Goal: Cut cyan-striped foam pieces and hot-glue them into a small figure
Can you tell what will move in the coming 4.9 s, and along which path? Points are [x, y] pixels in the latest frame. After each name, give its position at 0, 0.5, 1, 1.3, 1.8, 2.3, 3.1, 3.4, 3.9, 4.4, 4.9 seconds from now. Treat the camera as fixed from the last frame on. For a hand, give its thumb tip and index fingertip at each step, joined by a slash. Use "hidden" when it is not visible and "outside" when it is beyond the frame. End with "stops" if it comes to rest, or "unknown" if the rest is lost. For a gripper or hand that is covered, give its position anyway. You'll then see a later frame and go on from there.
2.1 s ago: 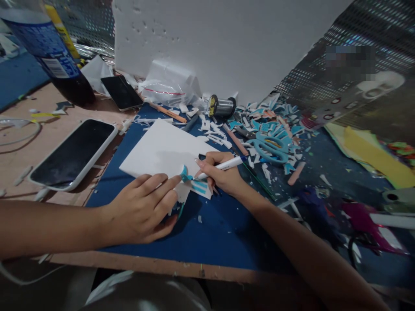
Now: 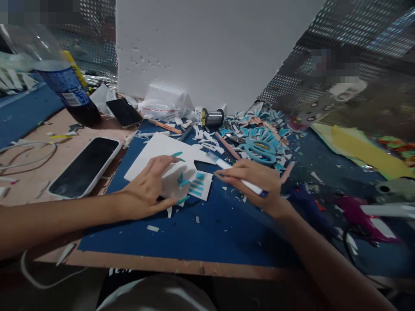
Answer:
white pen with blue end: [237, 175] [223, 157] stops
green craft knife: [242, 177] [242, 177] [247, 156] [224, 170] [206, 183] [202, 183] [202, 186] [204, 186] [196, 188] [197, 189] [207, 183]
left hand: [175, 194]/[180, 160] [167, 175]/[177, 159] [175, 225]/[196, 200] [174, 224]/[196, 195] [176, 219]/[197, 195] stops
right hand: [223, 179]/[216, 178] [239, 175]/[243, 149] [247, 166]/[243, 166] [231, 176]/[223, 172] [235, 194]/[205, 182] [232, 194]/[202, 183] [244, 197]/[207, 185] [243, 198]/[209, 185] [233, 199]/[200, 186] [238, 197]/[204, 188] [249, 196]/[214, 183]

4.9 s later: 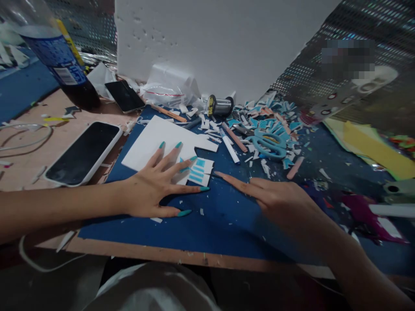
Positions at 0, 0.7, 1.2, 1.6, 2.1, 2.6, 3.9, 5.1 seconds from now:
green craft knife: [217, 175] [203, 171] [202, 171] [212, 175] [215, 172] [205, 173] [216, 175] [210, 171]
right hand: [257, 190]/[220, 176] [243, 183]/[207, 170] [241, 182]/[204, 170] [249, 187]/[215, 174] [254, 186]/[216, 171] [243, 185]/[207, 173] [258, 185]/[220, 173] [250, 185]/[213, 171]

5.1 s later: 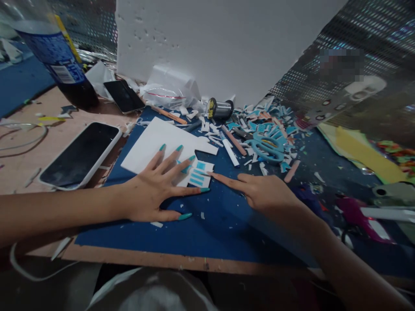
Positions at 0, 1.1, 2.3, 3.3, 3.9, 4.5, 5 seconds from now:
green craft knife: [211, 175] [207, 170] [213, 173] [209, 169] [211, 162] [209, 162] [214, 164]
right hand: [250, 189]/[213, 175] [242, 180]/[209, 169] [252, 184]/[217, 173] [247, 181]/[211, 169] [248, 170]/[214, 160] [244, 170]/[212, 160] [249, 171]/[215, 162]

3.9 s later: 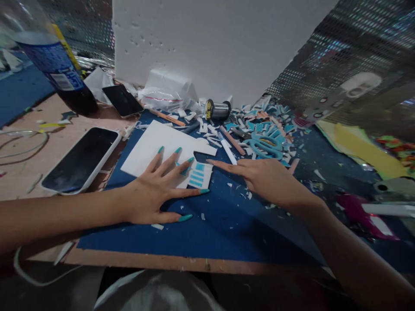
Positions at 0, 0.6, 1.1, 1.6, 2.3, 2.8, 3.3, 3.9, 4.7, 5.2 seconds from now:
white foam sheet with cyan stripes: [165, 150] [165, 150] [165, 150] [165, 150] [194, 137] hidden hidden [266, 117] stops
green craft knife: [210, 162] [208, 163] [213, 165] [232, 157] [249, 136] hidden hidden [211, 195] [221, 159] [224, 156]
rounded cyan and white foam piece: hidden hidden hidden hidden hidden [193, 145] [193, 145] [189, 159] [184, 180] [183, 183]
right hand: [247, 170]/[213, 161] [244, 170]/[211, 161] [248, 171]/[215, 163] [228, 158]/[226, 135] [237, 147]/[253, 117] unknown

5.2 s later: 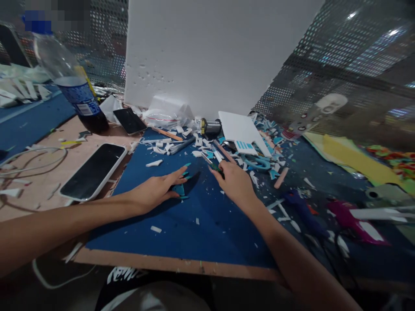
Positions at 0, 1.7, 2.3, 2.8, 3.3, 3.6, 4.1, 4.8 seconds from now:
green craft knife: [214, 166] [223, 184] stops
spool of silver wire: [211, 128] [205, 105] [214, 122] [225, 124] [213, 132] [209, 135] [208, 139] [204, 141]
left hand: [176, 194]/[189, 164] [190, 147]/[174, 113] [198, 153]/[201, 148] [183, 125]/[181, 135] [178, 109]/[175, 119] [172, 106]/[171, 116] [166, 110]/[166, 117] [173, 121]/[174, 128]
right hand: [213, 169]/[219, 174] [199, 114]/[204, 96] [216, 116]/[203, 116] [225, 119]/[219, 120] [206, 126]/[208, 127] [205, 133]/[210, 136] [213, 119]/[199, 127] [202, 126]/[204, 130]

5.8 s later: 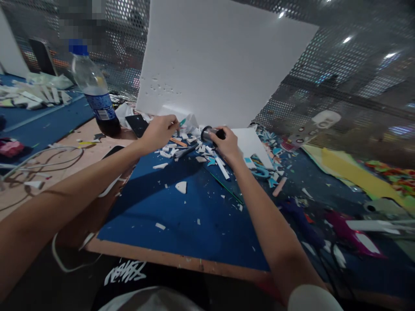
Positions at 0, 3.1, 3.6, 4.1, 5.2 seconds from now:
light blue scissors: [259, 172] hidden [220, 160] [216, 157] [209, 159]
left hand: [177, 125]/[176, 132] [166, 124]/[165, 132] [167, 123]/[164, 131] [164, 133]/[164, 139] [166, 134]/[163, 139]

